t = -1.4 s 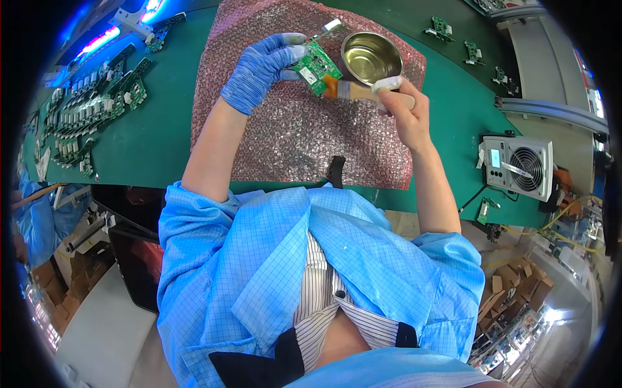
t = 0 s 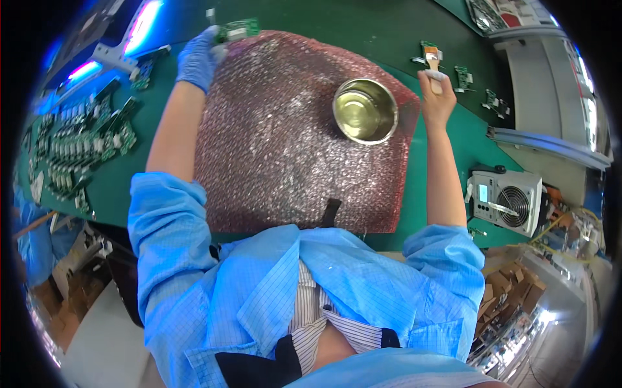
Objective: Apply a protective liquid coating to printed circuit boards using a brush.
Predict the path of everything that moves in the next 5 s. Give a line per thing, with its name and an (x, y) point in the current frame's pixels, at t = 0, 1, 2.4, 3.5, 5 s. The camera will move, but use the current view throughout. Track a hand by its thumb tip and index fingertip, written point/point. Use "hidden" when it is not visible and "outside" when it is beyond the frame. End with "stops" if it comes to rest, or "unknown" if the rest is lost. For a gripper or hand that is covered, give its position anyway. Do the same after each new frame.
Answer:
wooden-handled brush: (433, 68) (351, 14) (421, 131) (367, 157) (359, 160)
green circuit board: (239, 30) (180, 19) (180, 19) hidden hidden
green circuit board: (428, 53) (311, 52) (290, 109) (314, 120) (311, 117)
left hand: (212, 29)/(213, 32) (321, 65)/(307, 35) (265, 98)/(272, 91) (305, 107)/(310, 95) (298, 110)/(301, 95)
right hand: (423, 73)/(427, 73) (329, 32)/(342, 16) (442, 133)/(435, 130) (379, 156)/(377, 147) (376, 159)/(373, 152)

